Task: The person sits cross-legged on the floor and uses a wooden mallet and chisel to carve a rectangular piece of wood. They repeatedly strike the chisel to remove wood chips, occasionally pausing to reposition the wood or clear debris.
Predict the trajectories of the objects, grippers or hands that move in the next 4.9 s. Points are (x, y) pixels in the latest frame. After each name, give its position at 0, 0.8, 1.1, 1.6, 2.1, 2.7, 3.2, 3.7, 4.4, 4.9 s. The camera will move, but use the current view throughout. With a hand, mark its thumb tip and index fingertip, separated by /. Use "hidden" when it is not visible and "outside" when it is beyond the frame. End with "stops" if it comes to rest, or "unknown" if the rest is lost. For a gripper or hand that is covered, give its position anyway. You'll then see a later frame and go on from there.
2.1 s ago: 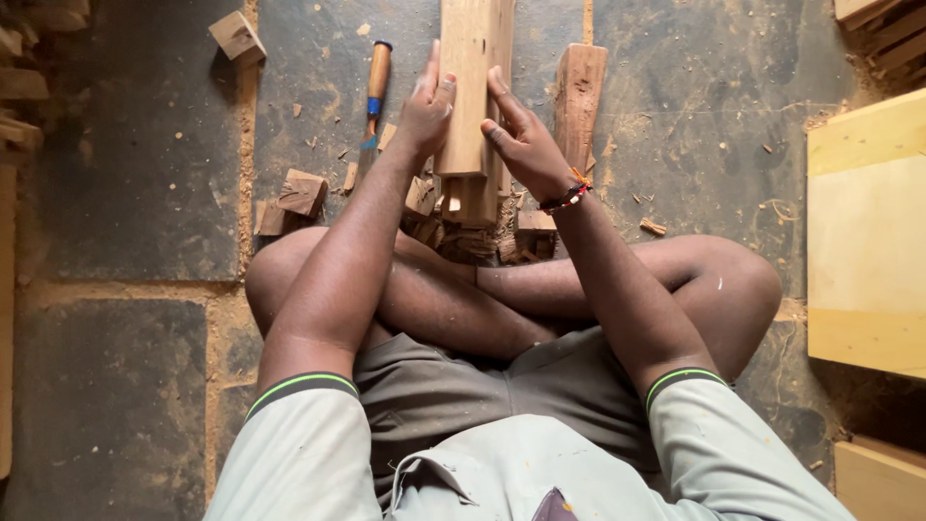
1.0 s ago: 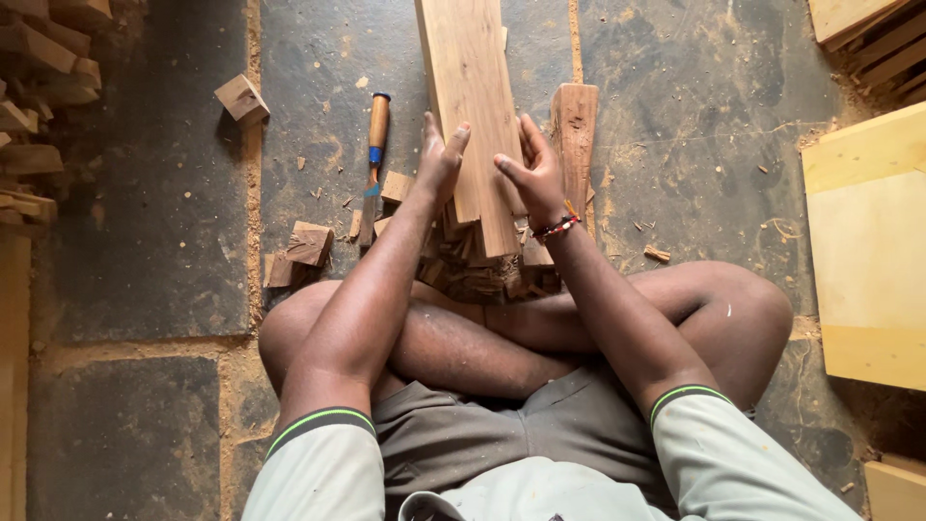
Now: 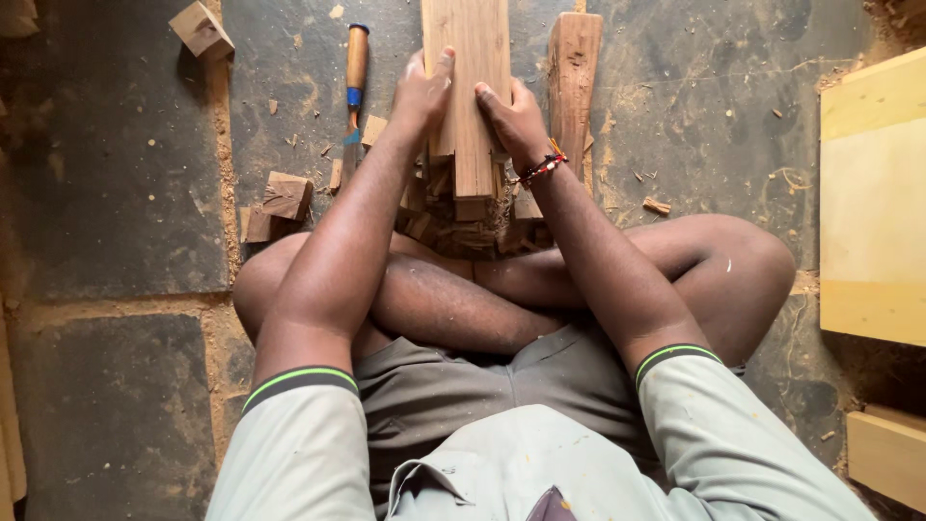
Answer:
long wooden plank with tenon end: (467, 58) (469, 67) (466, 37) (461, 17) (453, 11) outside (450, 40) (406, 89) stops
chisel with wooden handle and blue band: (353, 101) (353, 101) (353, 101) (353, 101) (353, 101) (353, 101) (353, 101) (353, 101) (337, 75) (356, 83)
tapered wooden mallet: (570, 94) (570, 94) (570, 94) (570, 94) (570, 94) (570, 94) (570, 94) (570, 94) (547, 109) (546, 110)
left hand: (448, 48)/(417, 48) (451, 78)/(423, 85) (447, 87)/(426, 95) (443, 89)/(410, 109) (443, 88)/(413, 111) (442, 93)/(410, 109) (445, 104)/(412, 104) (399, 69)/(374, 69) (349, 83)/(329, 73) (370, 37)/(345, 6)
right hand: (481, 85)/(486, 78) (474, 93)/(488, 77) (466, 105)/(505, 83) (460, 104)/(499, 82) (461, 102)/(494, 92) (464, 106)/(499, 87) (463, 107)/(507, 84) (470, 110)/(492, 87) (546, 167)/(588, 132) (555, 159)/(584, 136)

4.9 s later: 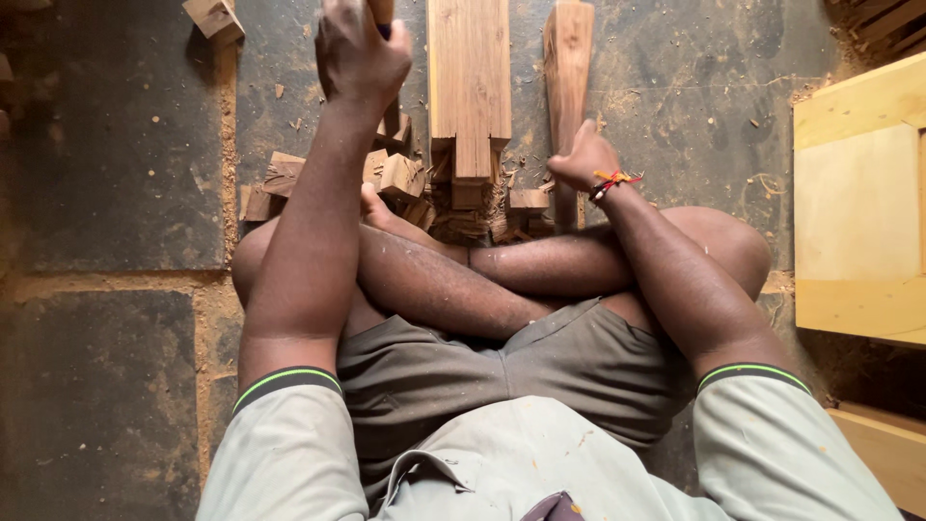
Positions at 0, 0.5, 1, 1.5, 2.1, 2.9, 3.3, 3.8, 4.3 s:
chisel with wooden handle and blue band: (385, 51) (482, 31) (563, 47) (584, 67) (582, 66) (579, 60) (576, 57) (552, 47) (571, 60)
tapered wooden mallet: (566, 98) (588, 122) (591, 154) (593, 163) (593, 158) (593, 156) (591, 154) (589, 147) (617, 120)
left hand: (383, 24)/outside (530, 29)/(513, 23) (613, 72)/(600, 24) (636, 87)/(625, 49) (620, 77)/(607, 46) (610, 66)/(598, 35) (608, 64)/(594, 31) (597, 46)/(554, 66) (603, 65)/(600, 30)
right hand: (560, 159)/(589, 138) (595, 169)/(593, 171) (593, 196)/(595, 187) (592, 195)/(593, 183) (592, 187)/(592, 186) (591, 190)/(590, 186) (591, 189)/(591, 186) (591, 187)/(591, 186) (598, 179)/(612, 166)

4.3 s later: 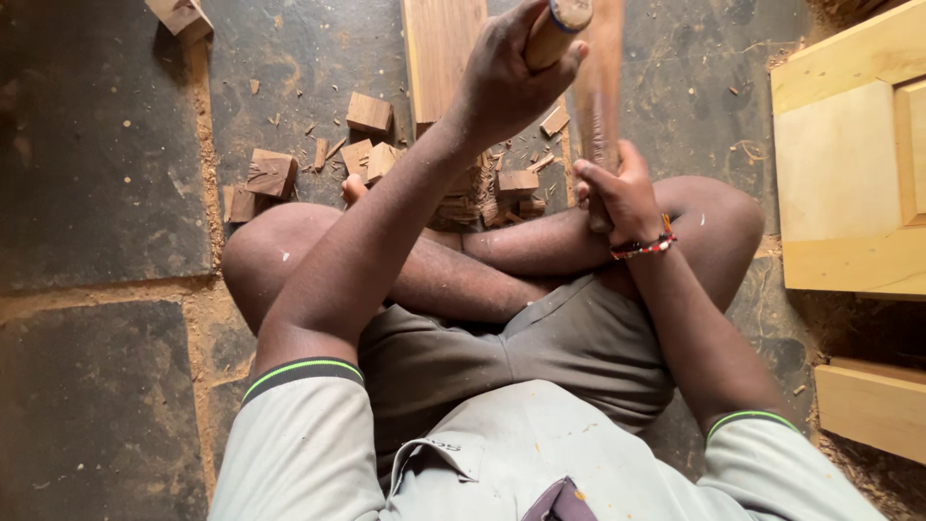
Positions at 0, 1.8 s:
chisel with wooden handle and blue band: (550, 41) (528, 42)
tapered wooden mallet: (598, 101) (646, 48)
left hand: (581, 45)/(578, 8) (568, 41)/(551, 44)
right hand: (580, 162)/(594, 148) (776, 78)/(792, 64)

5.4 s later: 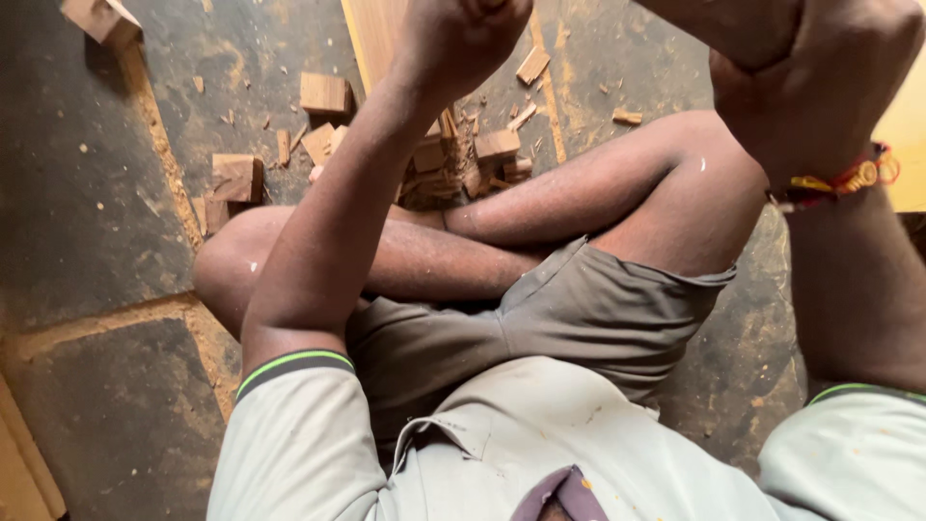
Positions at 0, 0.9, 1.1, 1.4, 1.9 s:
chisel with wooden handle and blue band: (489, 4) (492, 9) (499, 4) (466, 13) (461, 14)
tapered wooden mallet: (723, 22) (783, 64) (658, 14) (835, 25) (743, 40)
left hand: outside/(496, 23) (522, 1)/(503, 6) outside/(502, 12) (507, 8)/(492, 12) (497, 8)/(485, 6)
right hand: (734, 37)/(764, 35) (782, 16)/(799, 21) (749, 23)/(764, 27) (758, 38)/(775, 41) (718, 54)/(756, 47)

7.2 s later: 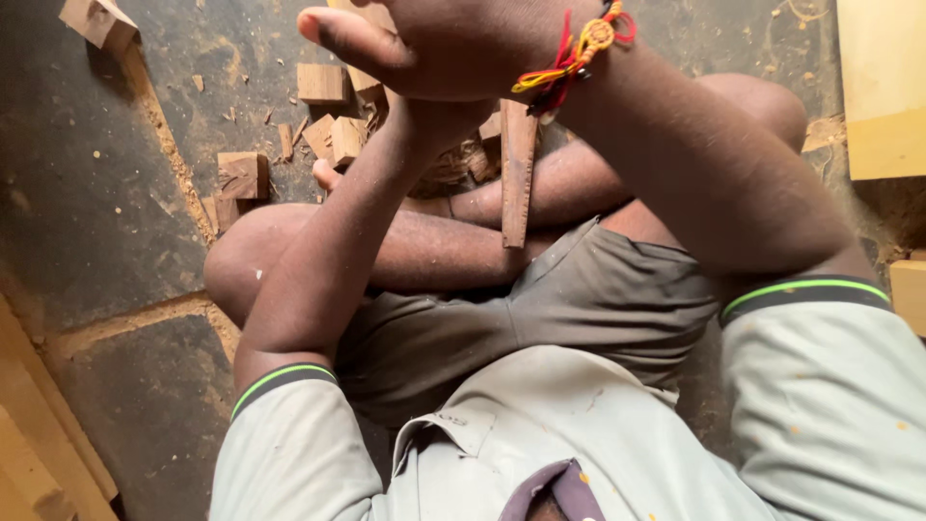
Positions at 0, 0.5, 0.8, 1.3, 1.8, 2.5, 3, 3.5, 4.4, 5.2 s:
chisel with wooden handle and blue band: hidden hidden hidden hidden (403, 58) (252, 10) outside (239, 3) (254, 76) outside
tapered wooden mallet: (518, 152) (518, 152) (518, 152) (518, 152) (518, 152) (518, 152) (546, 120) (536, 114) hidden outside
left hand: (504, 70)/(497, 47) (494, 79)/(492, 46) (490, 85)/(494, 51) (486, 62)/(489, 38) (462, 42)/(448, 53) outside outside outside (334, 27)/(278, 26) outside

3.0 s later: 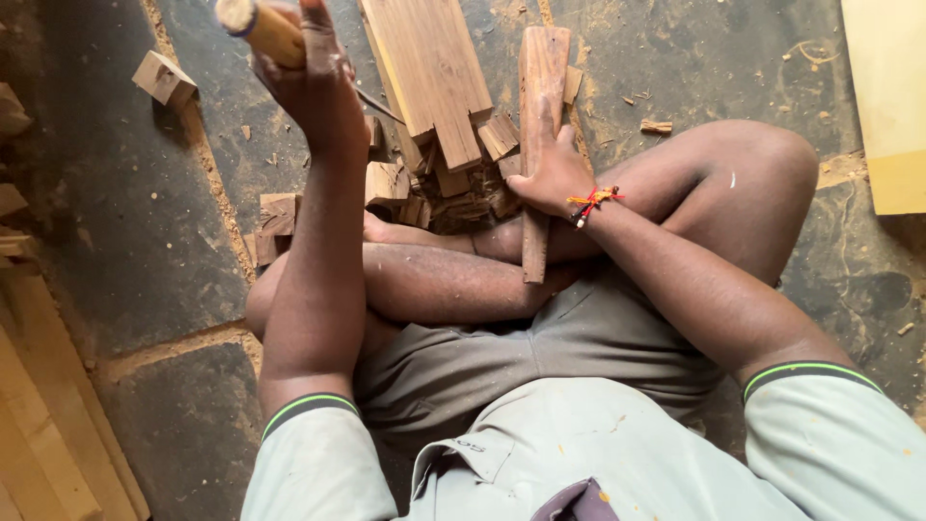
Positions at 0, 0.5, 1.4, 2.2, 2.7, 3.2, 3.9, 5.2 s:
chisel with wooden handle and blue band: (292, 49) (285, 59) (295, 112) (512, 2) outside outside (405, 29) (406, 32)
tapered wooden mallet: (540, 142) (520, 130) (866, 192) (862, 131) (736, 83) (725, 77) (719, 75) (546, 181)
left hand: (314, 14)/(305, 30) (304, 23)/(293, 35) (360, 72)/(316, 74) (567, 4)/outside outside outside/(521, 6) (450, 7)/(432, 17) (448, 24)/(417, 11)
right hand: (514, 181)/(554, 95) (510, 181)/(540, 82) (694, 136)/(780, 19) (790, 166)/(754, 111) (806, 165)/(764, 133) (802, 146)/(763, 116) (789, 139)/(753, 109) (597, 266)/(615, 178)

